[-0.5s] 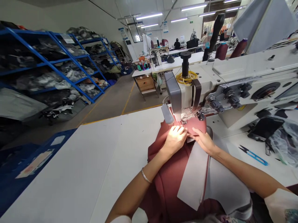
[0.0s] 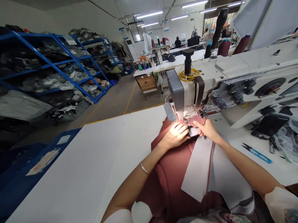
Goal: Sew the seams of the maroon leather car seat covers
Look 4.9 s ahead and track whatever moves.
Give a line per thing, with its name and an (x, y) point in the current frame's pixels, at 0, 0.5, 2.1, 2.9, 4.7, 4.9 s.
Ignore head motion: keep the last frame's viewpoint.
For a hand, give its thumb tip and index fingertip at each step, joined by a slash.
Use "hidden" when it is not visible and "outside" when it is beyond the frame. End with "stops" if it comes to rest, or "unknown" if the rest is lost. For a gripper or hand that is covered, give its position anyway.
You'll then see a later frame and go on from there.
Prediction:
maroon and grey leather seat cover: (192, 166) (194, 167) (195, 168) (175, 135) (191, 141) (190, 141)
left hand: (189, 138)/(188, 132) (190, 135)/(187, 131) (177, 185)/(162, 169) (172, 132)/(164, 129) (181, 127)/(181, 121) (183, 137)/(185, 127)

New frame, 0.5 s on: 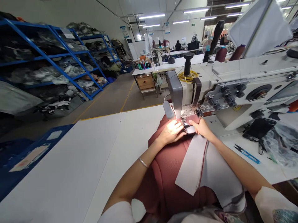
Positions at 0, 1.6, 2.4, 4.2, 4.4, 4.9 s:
maroon and grey leather seat cover: (189, 164) (189, 166) (172, 133) (186, 140) stops
left hand: (186, 134)/(183, 130) (172, 181)/(157, 166) (169, 130)/(161, 127) (178, 126)/(178, 120) (180, 135)/(181, 126) (181, 133)/(184, 130)

